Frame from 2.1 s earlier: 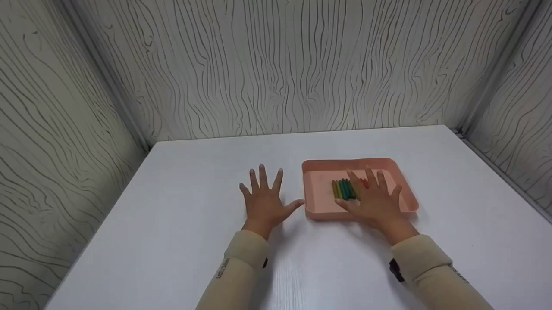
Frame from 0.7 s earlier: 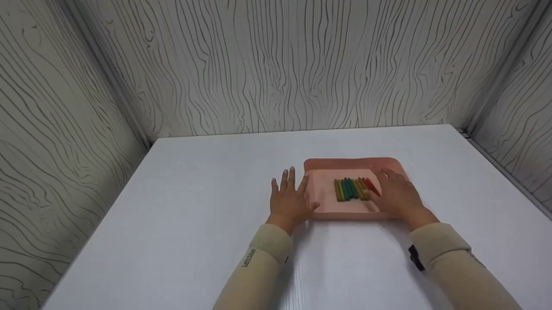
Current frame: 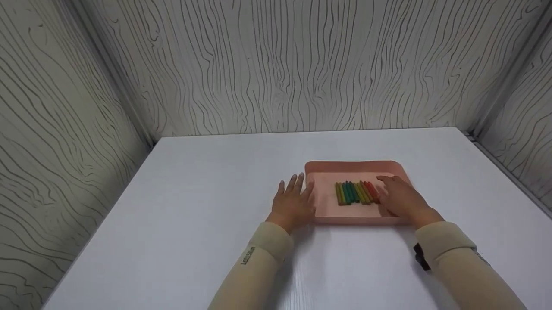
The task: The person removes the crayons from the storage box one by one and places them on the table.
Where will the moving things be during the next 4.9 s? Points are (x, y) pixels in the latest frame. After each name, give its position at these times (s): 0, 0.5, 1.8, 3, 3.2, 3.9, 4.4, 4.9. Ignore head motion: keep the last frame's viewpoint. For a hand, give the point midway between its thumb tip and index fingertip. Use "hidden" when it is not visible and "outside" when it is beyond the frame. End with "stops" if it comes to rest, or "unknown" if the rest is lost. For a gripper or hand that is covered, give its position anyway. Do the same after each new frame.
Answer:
pink storage tray: (360, 192) (351, 197) (335, 209) (320, 211) (317, 211) (312, 210) stops
red crayon: (373, 191) (373, 191) (352, 206) (345, 197) (355, 193) (370, 201) (366, 208) (366, 212)
left hand: (320, 200) (311, 206) (292, 219) (275, 220) (272, 221) unknown
right hand: (382, 191) (377, 199) (356, 215) (353, 203) (361, 196) (377, 207) (375, 216) (376, 220)

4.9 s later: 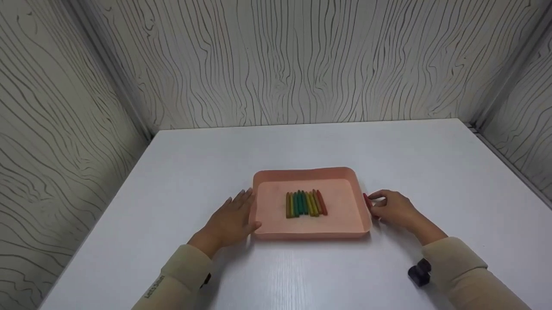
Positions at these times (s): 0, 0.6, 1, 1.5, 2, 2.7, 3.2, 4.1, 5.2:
right hand: (377, 213) (376, 214) (382, 206) (388, 188) (380, 175) (350, 180) (333, 189) (329, 201) (325, 210)

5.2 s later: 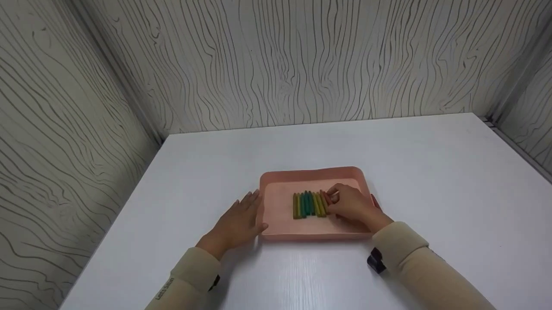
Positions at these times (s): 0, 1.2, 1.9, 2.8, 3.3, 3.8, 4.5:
red crayon: (329, 201) (349, 178) (377, 185) (381, 203) stops
right hand: (333, 210) (353, 182) (382, 189) (387, 209) (387, 211) (391, 208) (398, 189)

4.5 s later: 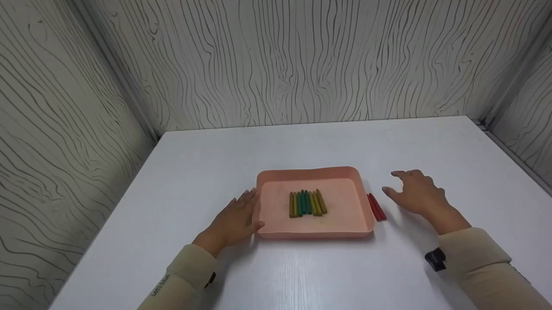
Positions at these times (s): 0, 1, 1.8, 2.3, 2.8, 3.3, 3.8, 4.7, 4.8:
right hand: (394, 189) (368, 172) (335, 184) (330, 191) (328, 197) (328, 203) stops

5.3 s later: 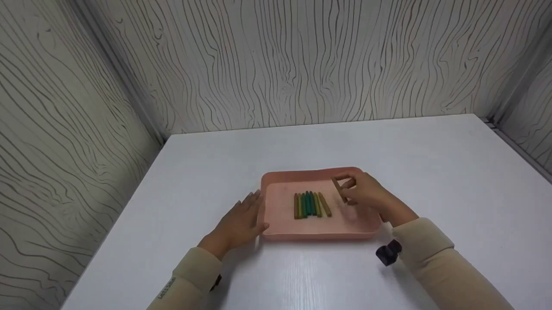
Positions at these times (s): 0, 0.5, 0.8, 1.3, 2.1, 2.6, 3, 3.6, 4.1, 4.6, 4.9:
brown crayon: (340, 190) (368, 181) (382, 185) (390, 199) (388, 207) stops
right hand: (343, 191) (373, 185) (387, 190) (394, 204) (394, 212) (394, 210) (401, 200) (404, 182) (390, 166) (364, 166) (348, 173)

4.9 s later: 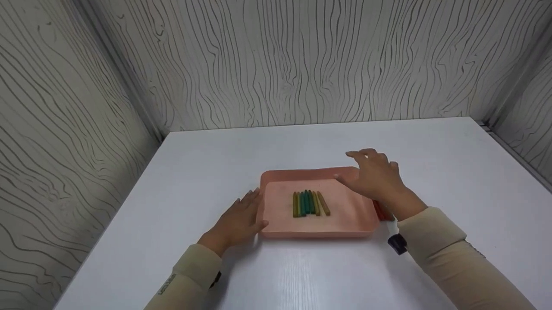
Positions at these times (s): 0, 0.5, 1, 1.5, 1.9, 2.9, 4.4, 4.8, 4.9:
ochre yellow crayon: (324, 203) (324, 203) (324, 203) (324, 203) (324, 203) (323, 201) (330, 186) (342, 176) (347, 175)
right hand: (348, 172) (336, 183) (333, 191) (331, 197) (328, 201) (329, 209) (335, 194) (348, 185) (353, 184)

